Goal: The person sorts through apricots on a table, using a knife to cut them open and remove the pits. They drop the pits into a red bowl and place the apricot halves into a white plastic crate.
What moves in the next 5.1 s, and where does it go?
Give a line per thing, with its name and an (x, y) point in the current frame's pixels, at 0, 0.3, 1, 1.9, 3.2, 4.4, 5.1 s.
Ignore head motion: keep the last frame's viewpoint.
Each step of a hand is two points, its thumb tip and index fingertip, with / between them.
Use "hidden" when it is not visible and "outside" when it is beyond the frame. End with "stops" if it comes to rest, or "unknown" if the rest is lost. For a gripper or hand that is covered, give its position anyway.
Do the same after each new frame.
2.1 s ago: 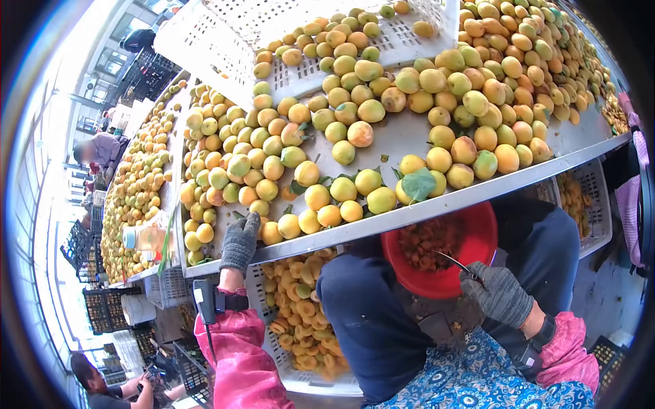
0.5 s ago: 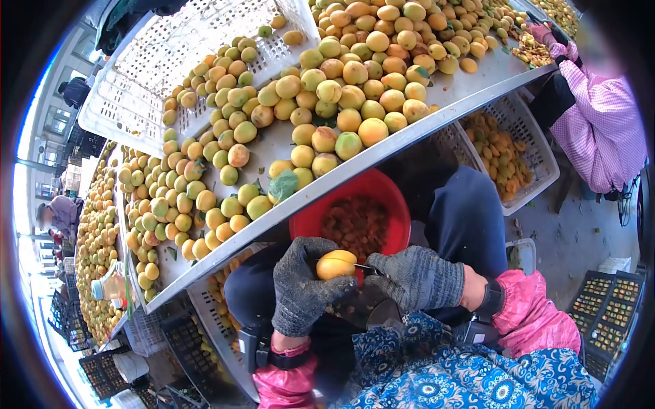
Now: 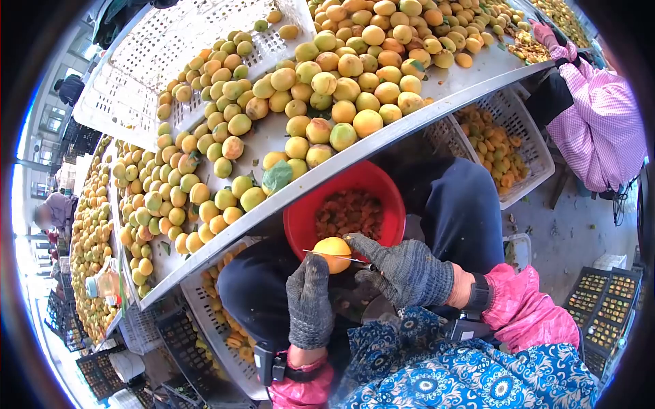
curved knife with red handle: (358, 261) (358, 263) (358, 255) (369, 237) (391, 275) (368, 236) (404, 218)
yellow-orange apricot: (332, 255) (334, 255) (337, 249) (346, 260) (355, 279) (205, 338) (340, 305)
left hand: (325, 260)/(332, 252) (323, 258)/(342, 254) (357, 263)/(340, 244) (353, 275)/(336, 254) (372, 287)/(357, 266) (207, 337)/(197, 332) (290, 300)/(345, 281)
right hand: (365, 277)/(351, 236) (367, 277)/(351, 234) (364, 268)/(351, 232) (356, 264)/(356, 255) (390, 281)/(383, 267) (374, 245)/(377, 237) (358, 230)/(351, 232)

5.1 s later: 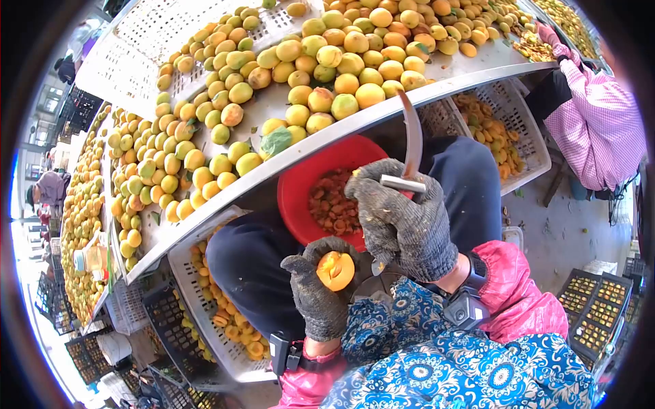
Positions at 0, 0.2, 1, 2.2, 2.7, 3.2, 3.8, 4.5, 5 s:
curved knife with red handle: (408, 172) (431, 159) (397, 190) (396, 188) (399, 169) (410, 167) (386, 269) (379, 227) (368, 221)
yellow-orange apricot: (335, 270) (350, 259) (365, 254) (367, 260) (359, 245) (367, 232) (360, 260) (368, 261) (201, 325)
left hand: (282, 260)/(340, 246) (306, 244)/(354, 238) (355, 242)/(363, 234) (361, 242)/(371, 229) (330, 224)/(357, 215) (371, 239)/(377, 215) (378, 279)/(365, 236) (378, 271)/(370, 242) (197, 324)/(193, 305)
right hand: (361, 180)/(352, 186) (393, 158)/(380, 163) (352, 195)/(354, 186) (362, 192)/(356, 198) (373, 172)/(363, 175) (383, 170)/(382, 163) (400, 266)/(389, 250) (393, 230)/(390, 215) (383, 226)/(384, 219)

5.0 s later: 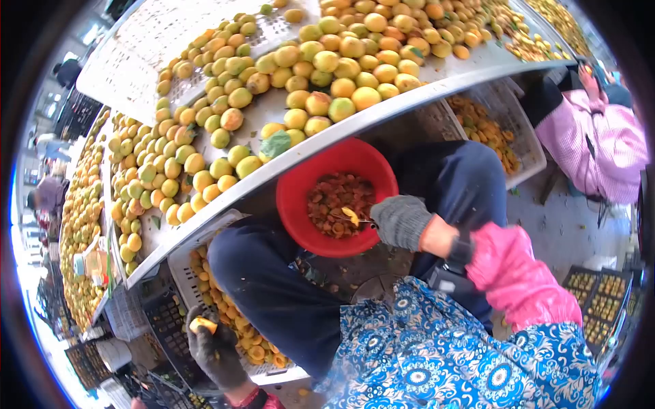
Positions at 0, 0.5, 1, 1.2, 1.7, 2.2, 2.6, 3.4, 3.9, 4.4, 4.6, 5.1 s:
curved knife with red handle: (366, 221) (354, 188) (370, 157) (374, 152) (340, 189) (360, 222) (359, 228) (342, 240) (353, 245) (349, 250) (345, 256) (315, 263)
yellow apricot: (203, 180) (203, 180) (203, 180) (203, 180) (271, 199) (330, 216) (338, 229) (315, 254) (306, 258) (321, 276) (323, 269) (321, 258)
left hand: (198, 324)/(194, 306) (172, 267)/(166, 260) (203, 178)/(198, 179) (204, 179)/(200, 176) (261, 200)/(273, 181) (307, 223)/(337, 202) (338, 238)/(338, 206) (317, 271)/(292, 245) (300, 286)/(299, 267) (320, 300)/(305, 281) (329, 294)/(323, 279) (330, 275)/(298, 264)
right hand: (381, 226)/(382, 219) (355, 211)/(358, 202) (363, 173)/(367, 164) (371, 168)/(372, 159) (339, 206)/(331, 206) (359, 240)/(350, 202) (363, 248)/(343, 213) (357, 256)/(350, 246) (360, 260)/(345, 245) (367, 273)/(350, 251) (362, 277)/(346, 257) (336, 286)/(316, 249)

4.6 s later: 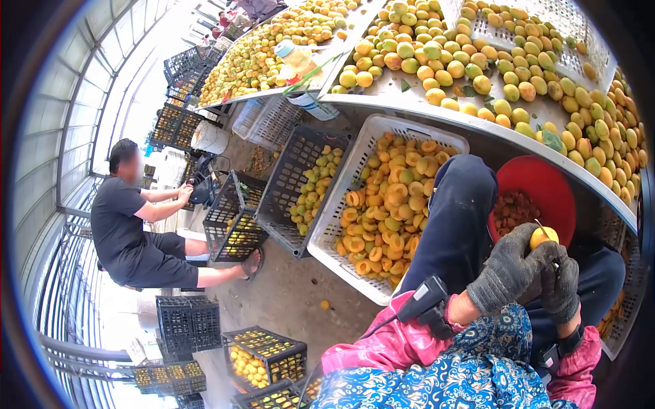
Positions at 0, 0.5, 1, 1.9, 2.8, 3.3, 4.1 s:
curved knife with red handle: (551, 247) (541, 230) (542, 242) (559, 249) (601, 217) (590, 211) (570, 210)
yellow apricot: (543, 239) (539, 233) (533, 240) (544, 240) (537, 291) (542, 294) (546, 241)
left hand: (553, 253)/(546, 243) (548, 246)/(535, 220) (545, 246)/(541, 228) (550, 239)/(549, 222) (553, 294)/(558, 271) (560, 270)/(554, 281) (545, 201)/(558, 224)
right hand: (543, 270)/(550, 249) (540, 256)/(547, 224) (538, 261)/(547, 221) (557, 257)/(552, 231) (602, 217)/(588, 210) (589, 210)/(578, 219) (565, 224)/(565, 216)

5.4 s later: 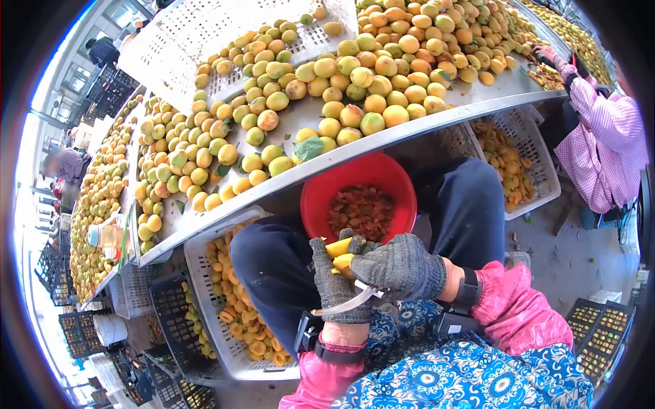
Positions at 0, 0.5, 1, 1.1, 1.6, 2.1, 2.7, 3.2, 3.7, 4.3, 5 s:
curved knife with red handle: (363, 294) (412, 235) (372, 198) (375, 190) (387, 165) (389, 187) (408, 209) (409, 216) (404, 218) (401, 226) (394, 231)
yellow apricot: (343, 256) (288, 262) hidden hidden hidden hidden hidden hidden hidden hidden hidden
yellow apricot with red blush: (267, 121) (267, 121) (267, 121) (267, 121) (271, 116) (348, 183) (380, 204) (386, 218) (377, 210) (379, 218) (379, 225)
left hand: (308, 243)/(345, 234) (242, 246)/(288, 234) (220, 198)/(208, 188) (247, 146)/(232, 138) (281, 116)/(267, 108) (377, 196)/(362, 177) (378, 212)/(379, 180) (399, 228)/(389, 200) (389, 225)/(370, 187) (397, 229)/(372, 201) (393, 229)/(380, 209)
right hand: (365, 282)/(357, 270) (384, 263)/(382, 247) (376, 215)/(378, 202) (377, 205)/(378, 193) (385, 179)/(385, 171) (387, 202)/(377, 182) (411, 224)/(392, 191) (418, 234)/(407, 223) (406, 237)/(401, 212) (397, 254)/(392, 195) (395, 248)/(383, 198)

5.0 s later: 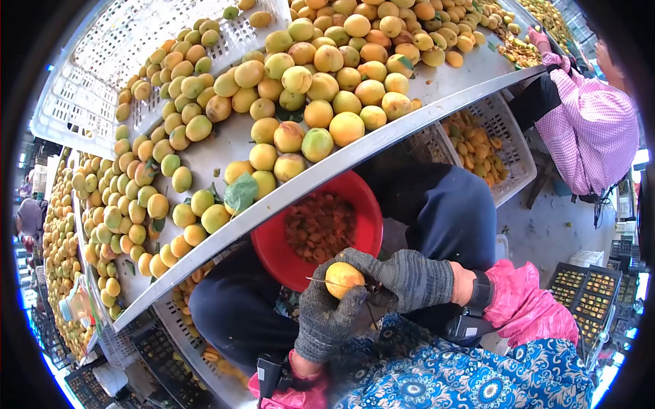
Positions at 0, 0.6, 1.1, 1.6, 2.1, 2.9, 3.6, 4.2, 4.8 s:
curved knife with red handle: (363, 288) (363, 288) (353, 317) (335, 286) (360, 255) (197, 394) (327, 326) (348, 249) (353, 234)
yellow apricot with red blush: (344, 280) (321, 280) (337, 303) (324, 286) (325, 283) (325, 344) (345, 341) (359, 337) (361, 319)
left hand: (361, 289)/(341, 261) (326, 289)/(331, 277) (309, 291)/(343, 296) (296, 280)/(320, 275) (280, 296)/(303, 261) (285, 329)/(314, 314) (316, 317)/(353, 319) (363, 329)/(354, 305) (351, 304)/(349, 292)
right hand: (367, 306)/(344, 249) (361, 311)/(338, 258) (355, 328)/(330, 288) (322, 308)/(317, 275) (346, 250)/(345, 284) outside/(192, 397) (278, 366)/(274, 351) (316, 269)/(314, 284) (320, 247)/(320, 264)

